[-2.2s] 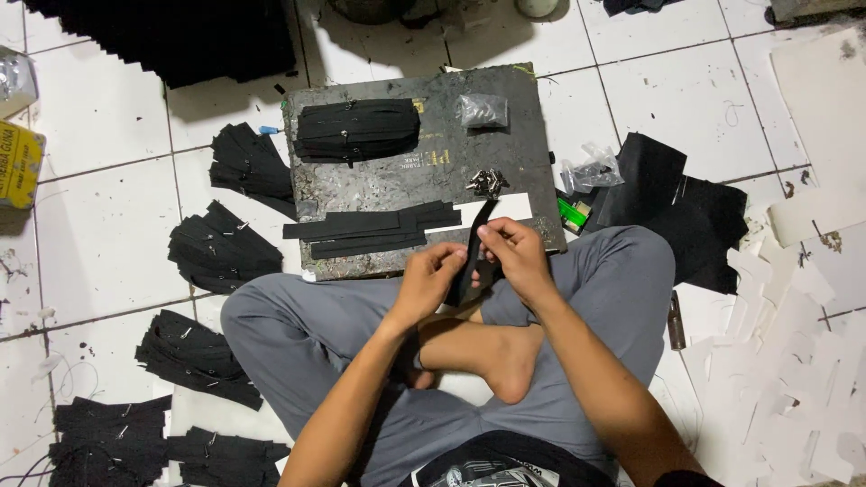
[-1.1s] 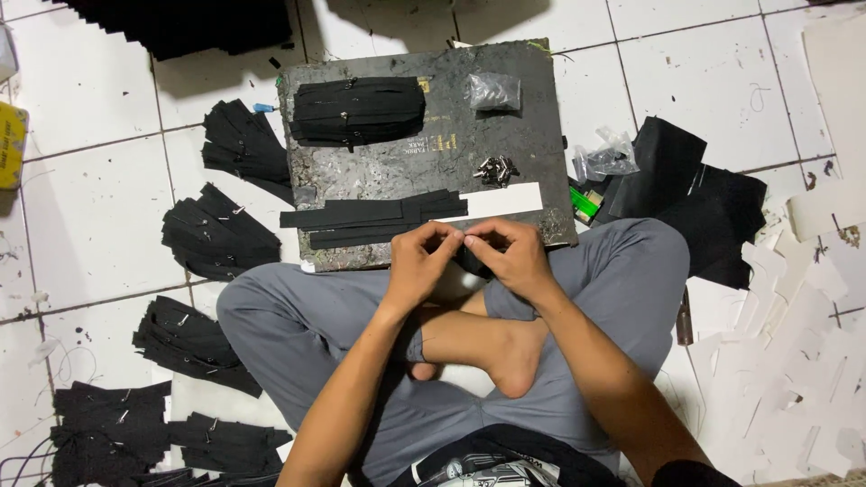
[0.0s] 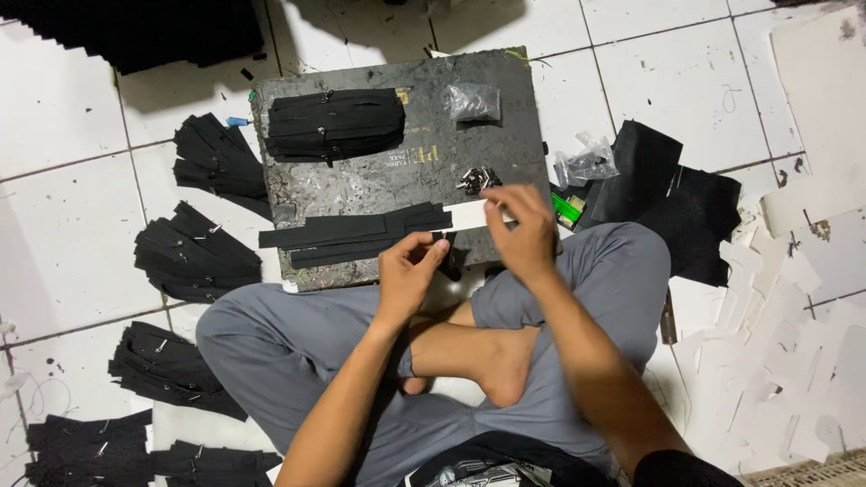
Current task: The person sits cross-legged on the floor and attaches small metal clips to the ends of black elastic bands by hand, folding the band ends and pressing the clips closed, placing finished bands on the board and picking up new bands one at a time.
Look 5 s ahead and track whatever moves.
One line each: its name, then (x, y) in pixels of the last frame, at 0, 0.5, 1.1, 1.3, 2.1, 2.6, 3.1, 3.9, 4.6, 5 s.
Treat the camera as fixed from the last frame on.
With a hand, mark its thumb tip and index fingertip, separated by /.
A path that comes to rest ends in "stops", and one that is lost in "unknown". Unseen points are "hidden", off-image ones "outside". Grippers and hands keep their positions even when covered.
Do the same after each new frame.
small metal clip: hidden hidden (482, 191) (483, 197) (469, 212) (475, 219) (468, 226) (463, 235) stops
right hand: (490, 203)/(483, 197) (477, 202)/(483, 197) (483, 205)/(481, 194) (487, 204)/(481, 202) (475, 221)/(471, 207) (483, 221)/(473, 203) (469, 237)/(469, 219) (471, 233)/(469, 223) (465, 242)/(464, 234) (460, 241)/(459, 231)

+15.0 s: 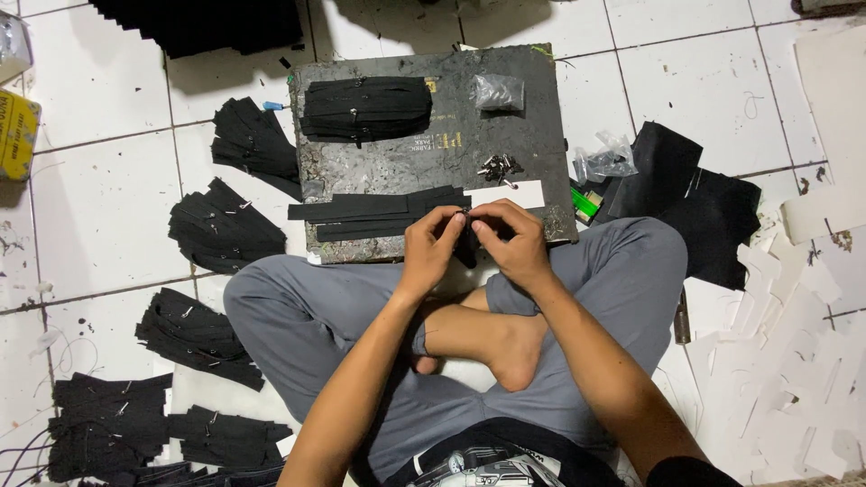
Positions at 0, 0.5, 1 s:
left hand: (458, 220)/(465, 217) (457, 218)/(465, 215) (478, 238)/(479, 223)

